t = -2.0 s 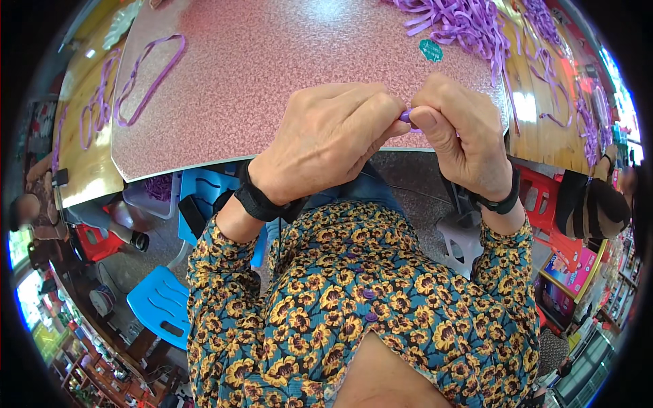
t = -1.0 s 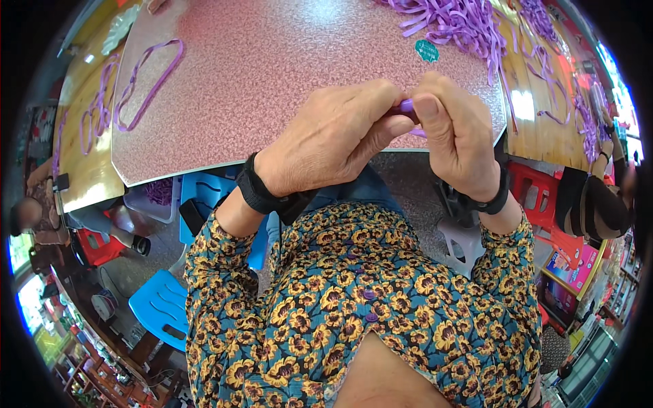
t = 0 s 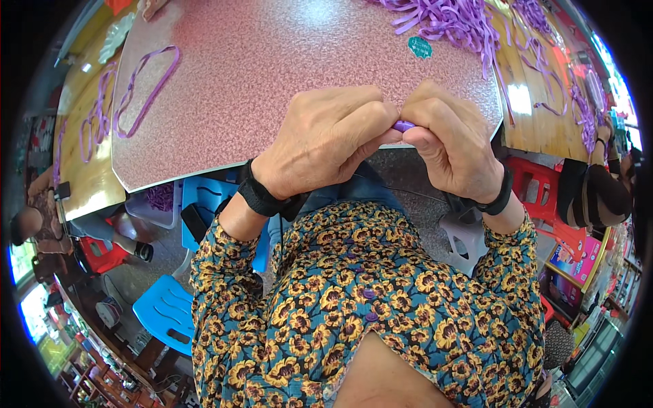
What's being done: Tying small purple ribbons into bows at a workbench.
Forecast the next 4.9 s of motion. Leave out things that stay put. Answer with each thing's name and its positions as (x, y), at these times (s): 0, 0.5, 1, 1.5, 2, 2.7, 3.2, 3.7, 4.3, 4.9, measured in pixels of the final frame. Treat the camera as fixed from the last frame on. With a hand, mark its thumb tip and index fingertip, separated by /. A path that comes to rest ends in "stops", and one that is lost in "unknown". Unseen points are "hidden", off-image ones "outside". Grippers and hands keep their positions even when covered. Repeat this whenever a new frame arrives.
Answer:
purple ribbon: (403, 126) (402, 127) (407, 109) (402, 111) (395, 114) (407, 129) (366, 95) (157, 98) stops
left hand: (394, 141)/(382, 126) (386, 136)/(386, 129) (394, 124)/(392, 106) (400, 127)/(394, 103) (393, 129)/(390, 107) (413, 142)/(407, 133) (297, 72)/(292, 63) unknown
right hand: (403, 139)/(409, 119) (414, 121)/(408, 135) (443, 89)/(410, 117) (406, 118)/(415, 105) (409, 127)/(414, 121) (417, 126)/(422, 116) (409, 87)/(403, 75) (453, 56)/(455, 56) (491, 66)/(494, 74) (499, 59)/(494, 65)

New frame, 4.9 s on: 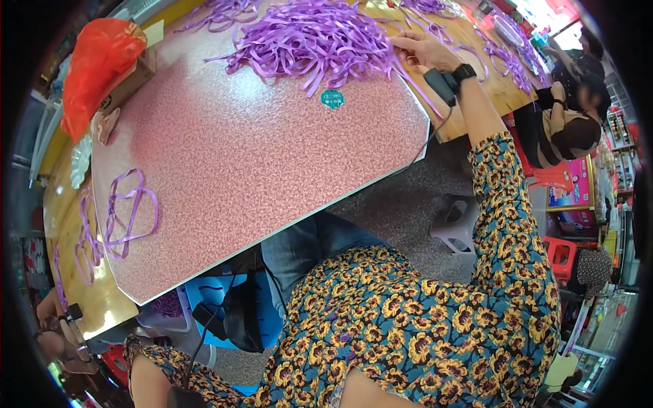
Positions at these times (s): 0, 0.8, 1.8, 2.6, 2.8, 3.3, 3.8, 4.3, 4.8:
purple ribbon: (410, 82) (316, 120) (243, 153) (259, 153) (256, 154) (250, 137) (252, 143) stops
left hand: (149, 290)/(117, 254) (251, 190)/(262, 194) (219, 174)/(232, 172) (261, 182)/(256, 170) (259, 183)/(256, 169) (253, 181)/(246, 172) (254, 166)/(247, 157) (239, 152)/(235, 157) (255, 152)/(245, 156)
right hand: (392, 41)/(392, 50) (255, 171)/(248, 151) (263, 138)/(261, 133) (261, 152)/(259, 154) (256, 152)/(256, 154) (245, 150)/(252, 162) (254, 130)/(249, 150) (250, 139)/(248, 145) (259, 145)/(254, 141)

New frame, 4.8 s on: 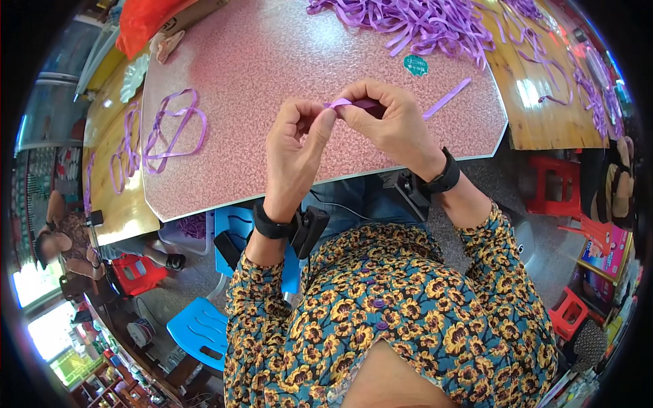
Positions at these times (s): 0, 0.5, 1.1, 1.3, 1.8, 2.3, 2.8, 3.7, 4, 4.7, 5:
purple ribbon: (340, 104) (348, 102) (346, 102) (347, 97) (342, 105) (352, 102) (347, 103) (356, 110) (359, 114) stops
left hand: (339, 117)/(326, 116) (342, 114)/(330, 107) (341, 107)/(334, 100) (346, 112)/(338, 95) (339, 110)/(338, 95) (344, 111)/(340, 104) (338, 107)/(340, 103) (352, 114)/(354, 113) (355, 118)/(359, 115) stops
right hand: (344, 110)/(339, 104) (348, 109)/(349, 103) (357, 93)/(351, 101) (359, 88)/(351, 97) (354, 96)/(346, 101) (363, 105)/(352, 101) (358, 107)/(350, 99) (366, 107)/(361, 103) (363, 112)/(359, 106) (366, 114)/(363, 110) (365, 116)/(364, 113)

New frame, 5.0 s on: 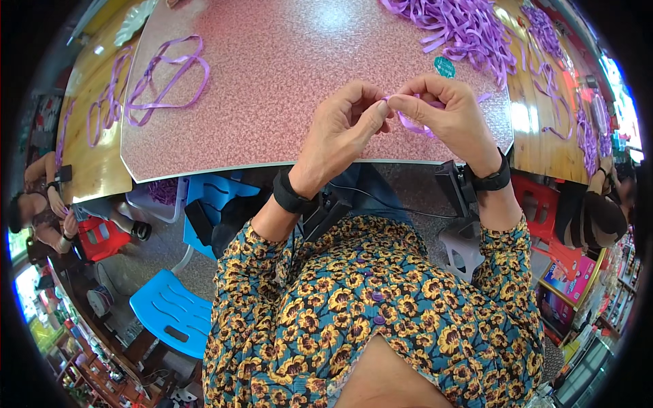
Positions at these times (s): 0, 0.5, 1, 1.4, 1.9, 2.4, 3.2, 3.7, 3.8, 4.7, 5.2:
purple ribbon: (391, 101) (393, 105) (389, 103) (402, 105) (398, 109) (395, 111) (403, 122) stops
left hand: (387, 104)/(389, 102) (386, 109)/(388, 110) (379, 107)/(383, 107) (392, 113)/(396, 115) (391, 116)/(394, 119) (384, 114)/(391, 119) (399, 126)/(403, 130) (389, 126)/(390, 128) (391, 126)/(392, 128) (396, 131)/(399, 133) (398, 127)/(399, 130)
right hand: (400, 103)/(397, 100) (404, 109)/(401, 99) (400, 107)/(397, 101) (412, 118)/(413, 113) (404, 114)/(407, 109) (413, 117)/(409, 105) (417, 125)/(419, 120) (417, 127)/(415, 125) (416, 125)/(413, 124) (408, 127)/(409, 125) (411, 126)/(405, 121)

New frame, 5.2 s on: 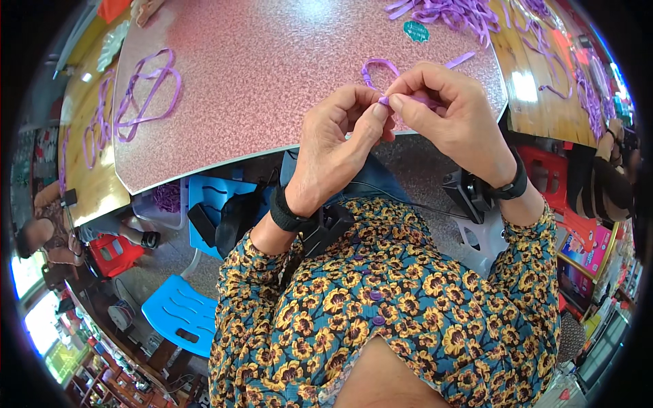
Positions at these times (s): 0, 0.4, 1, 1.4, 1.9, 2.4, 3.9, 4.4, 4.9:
purple ribbon: (385, 99) (392, 97) (388, 93) (385, 98) (391, 100) (388, 98) (382, 56) (265, 51) (364, 42)
left hand: (384, 105)/(387, 109) (390, 103)/(394, 107) (378, 93)/(384, 99) (378, 98)/(382, 106) (386, 107)/(391, 114) (377, 117)/(376, 95) (283, 82)/(290, 80) (269, 103)/(273, 96) (284, 65)/(293, 72)
right hand: (396, 101)/(390, 97) (405, 90)/(399, 97) (400, 95)/(396, 91) (398, 101)/(395, 98) (405, 92)/(402, 96) (401, 98)/(400, 106) (550, 64)/(542, 64) (470, 45)/(455, 36) (462, 46)/(458, 40)

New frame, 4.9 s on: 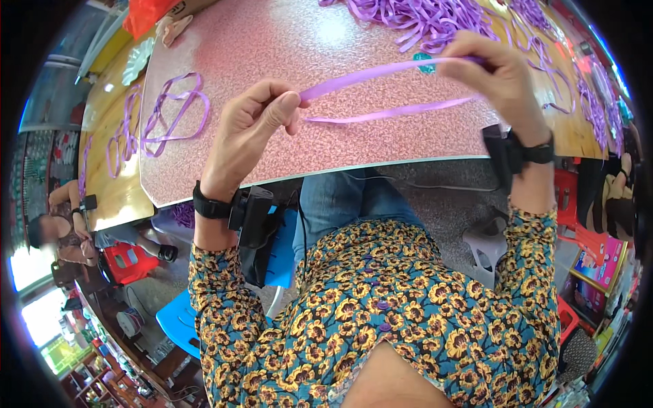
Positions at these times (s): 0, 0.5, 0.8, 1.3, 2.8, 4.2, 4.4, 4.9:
purple ribbon: (362, 75) (351, 100) (348, 109) (352, 95) (385, 84) (388, 93) (390, 92) (386, 104)
left hand: (297, 97)/(305, 102) (335, 110)/(346, 106) (327, 120)/(332, 120) (352, 112)/(348, 102) (376, 103)/(369, 94) (369, 85)/(350, 66) (375, 87)/(362, 67) (371, 88)/(358, 64)
right hand: (446, 71)/(443, 66) (375, 96)/(365, 80) (369, 103)/(365, 104) (363, 102)/(359, 97) (388, 83)/(377, 84) (390, 94)/(387, 82) (392, 94)/(389, 82) (386, 103)/(382, 90)

